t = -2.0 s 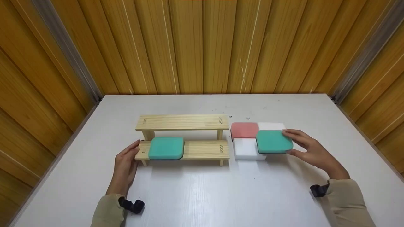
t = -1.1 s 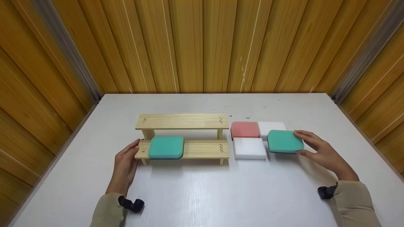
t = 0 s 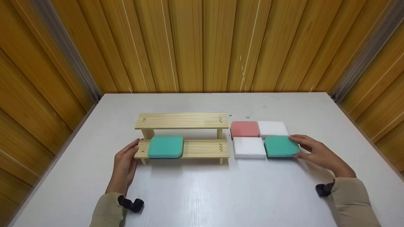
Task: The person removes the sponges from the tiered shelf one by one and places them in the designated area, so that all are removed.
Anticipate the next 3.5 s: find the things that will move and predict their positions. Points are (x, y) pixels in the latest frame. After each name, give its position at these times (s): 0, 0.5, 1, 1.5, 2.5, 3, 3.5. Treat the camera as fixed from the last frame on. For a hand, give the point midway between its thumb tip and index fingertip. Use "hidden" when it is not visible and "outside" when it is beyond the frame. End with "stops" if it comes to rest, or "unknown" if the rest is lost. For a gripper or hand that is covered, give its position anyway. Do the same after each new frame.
right hand: (294, 149) (293, 149) (293, 149) (293, 150) (293, 144) (286, 139) unknown

